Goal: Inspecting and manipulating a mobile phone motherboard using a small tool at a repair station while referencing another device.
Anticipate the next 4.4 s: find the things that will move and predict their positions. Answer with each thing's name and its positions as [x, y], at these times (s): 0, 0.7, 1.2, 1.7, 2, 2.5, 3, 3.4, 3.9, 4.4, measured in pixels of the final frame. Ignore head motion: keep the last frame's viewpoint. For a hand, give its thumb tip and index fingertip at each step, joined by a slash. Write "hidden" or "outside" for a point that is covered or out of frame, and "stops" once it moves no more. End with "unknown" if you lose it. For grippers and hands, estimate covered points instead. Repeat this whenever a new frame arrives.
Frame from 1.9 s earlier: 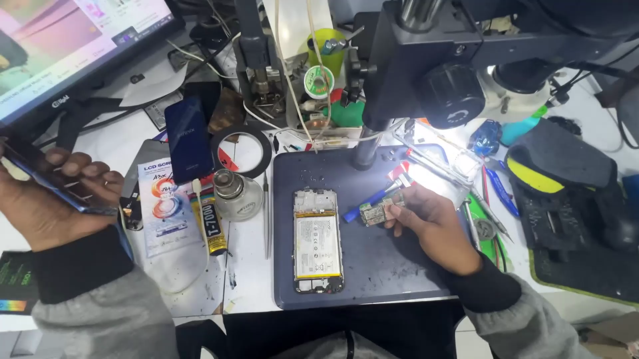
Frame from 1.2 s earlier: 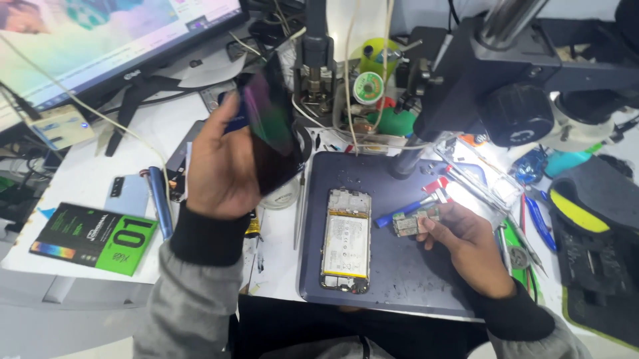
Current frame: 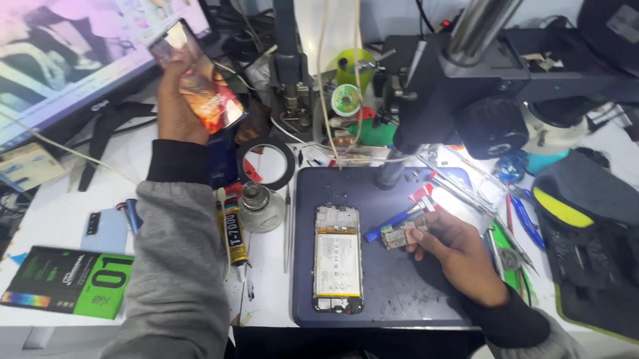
black smartphone: [199, 78] [219, 60] [228, 60] [215, 58] [220, 62] [220, 68] [217, 68] [225, 69] stops
left hand: [191, 60]/[196, 57] [205, 59]/[198, 57] [240, 92]/[223, 54] [208, 64]/[191, 58] [192, 60]/[200, 50] [218, 78]/[219, 67] [181, 55]/[223, 50] [198, 63]/[198, 68] [237, 90]/[223, 63] [222, 80]/[225, 62]
right hand: [410, 232]/[410, 239] [416, 233]/[419, 232] [419, 234]/[421, 228] [422, 234]/[422, 231] [423, 234]/[423, 230] [424, 235]/[424, 231] [424, 234]/[423, 227] [421, 234]/[419, 234] stops

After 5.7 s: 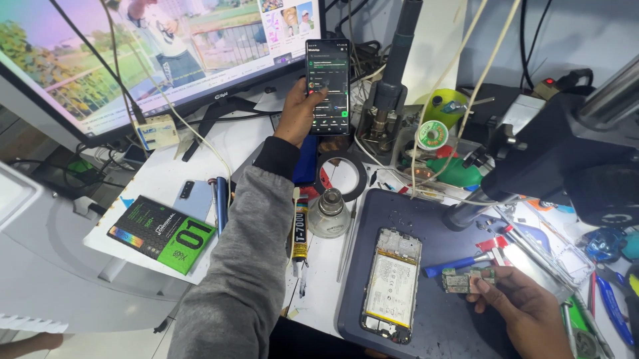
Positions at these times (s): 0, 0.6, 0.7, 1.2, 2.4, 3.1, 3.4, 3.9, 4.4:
black smartphone: [327, 87] [327, 85] [328, 85] [313, 71] [317, 78] stops
green phone motherboard: [468, 280] [469, 280] [469, 280] [468, 279] [477, 270] stops
left hand: [325, 90]/[326, 82] [315, 79]/[324, 80] [316, 81]/[304, 80] [303, 72]/[312, 62] [319, 96]/[314, 71] [303, 77]/[288, 67] [304, 75]/[309, 64] [305, 77]/[300, 61] [312, 83]/[314, 66]
right hand: [480, 283]/[474, 282] [479, 282]/[477, 281] [479, 282]/[477, 281] [476, 282]/[476, 289] [482, 283]/[485, 257] stops

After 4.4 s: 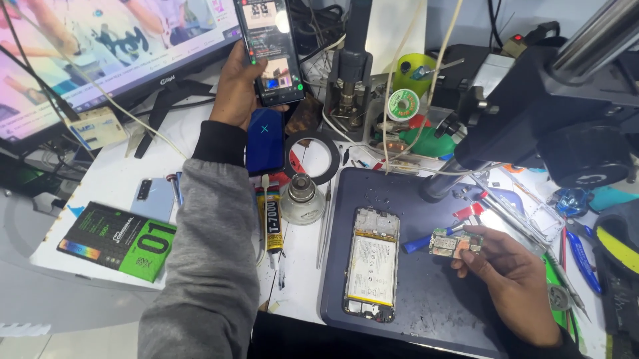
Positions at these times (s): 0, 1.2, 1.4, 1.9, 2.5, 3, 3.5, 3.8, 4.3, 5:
left hand: [266, 58]/[267, 37] [272, 62]/[266, 36] [264, 56]/[263, 32] [265, 55]/[265, 35] [273, 67]/[264, 39] [254, 49]/[256, 30] [269, 69]/[258, 33] [260, 57]/[259, 29] [268, 68]/[259, 34] [275, 73]/[262, 34]

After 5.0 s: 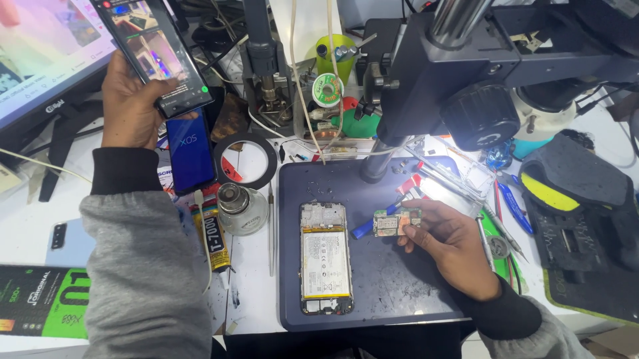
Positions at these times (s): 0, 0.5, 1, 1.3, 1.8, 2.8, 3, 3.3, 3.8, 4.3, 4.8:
black smartphone: [153, 52] [149, 52] [146, 48] [131, 87] [81, 166] [119, 168] [104, 183] stops
green phone motherboard: [397, 222] [397, 223] [397, 225] [396, 226] [397, 230] [392, 235] [392, 242] [394, 246] [391, 231] [380, 254] [398, 267]
left hand: [176, 80]/[147, 40] [199, 94]/[151, 51] [180, 91]/[142, 46] [115, 50]/[129, 43] [104, 141]/[67, 162] [156, 149]/[112, 148] [202, 144]/[148, 140] [208, 145]/[155, 125] [128, 134]/[109, 118] [384, 296]/[368, 240] [381, 291]/[372, 247]
right hand: [405, 230]/[399, 205] [405, 228]/[400, 204] [406, 231]/[399, 206] [405, 233]/[397, 210] [403, 238]/[399, 212] [403, 243]/[396, 219] [403, 249]/[397, 224] [403, 250]/[396, 228] [401, 239]/[398, 215] [396, 255]/[390, 233] [419, 295]/[417, 221]

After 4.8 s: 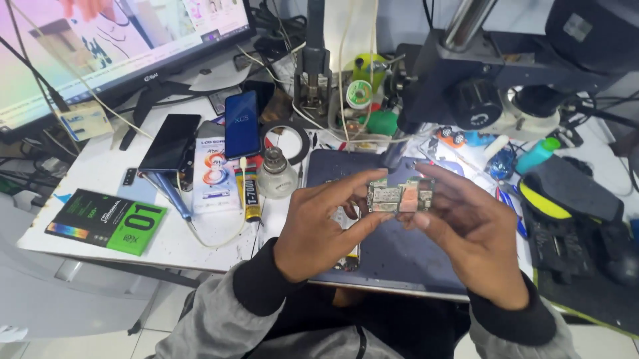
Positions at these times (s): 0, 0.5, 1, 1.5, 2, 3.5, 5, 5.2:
green phone motherboard: [400, 195] [367, 173] [362, 168] [367, 172] [225, 108] [356, 174] [368, 191] [369, 191]
blue pry tool with metal brush end: [398, 197] [401, 196] [429, 173] [488, 201] [380, 175] [455, 206] [414, 224] [415, 223]
left hand: [386, 214]/[383, 174] [358, 185]/[357, 151] [353, 182]/[351, 147] [356, 182]/[354, 152] [230, 136]/[170, 94] [361, 178]/[351, 161] [366, 199]/[364, 179] [370, 199]/[365, 180]
right hand: [414, 217]/[419, 167] [415, 197]/[411, 185] [418, 170]/[420, 161] [491, 204]/[488, 173] [353, 177]/[343, 168] [414, 188]/[419, 179] [383, 197]/[382, 184] [385, 194]/[382, 184]

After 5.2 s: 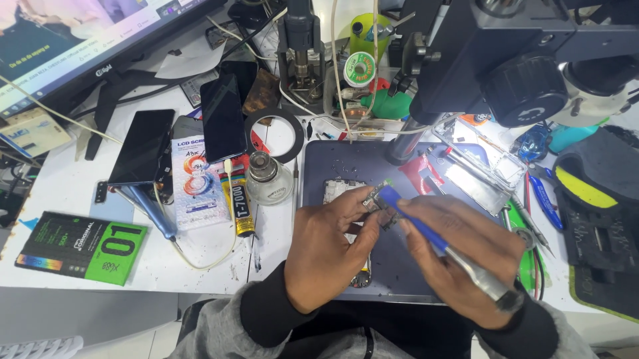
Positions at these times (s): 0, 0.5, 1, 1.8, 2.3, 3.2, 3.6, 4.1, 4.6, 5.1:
blue pry tool with metal brush end: [443, 247] [452, 246] [445, 249] [486, 225] [471, 227] [450, 260] [459, 260] [462, 256] [467, 255] [496, 238]
left hand: [383, 217]/[375, 187] [385, 219]/[376, 189] [379, 218]/[373, 188] [383, 221]/[379, 198] [386, 222]/[389, 200] [385, 220]/[379, 190] [383, 217]/[373, 193] [376, 214]/[368, 188] [379, 215]/[367, 190] [378, 210]/[357, 201]
right hand: [404, 222]/[401, 206] [415, 218]/[409, 203] [413, 225]/[407, 210] [431, 202]/[429, 203] [422, 201]/[424, 201] [412, 226]/[407, 222] [417, 227]/[412, 219] [418, 223]/[414, 214] [425, 224]/[418, 214] [442, 207]/[446, 198]

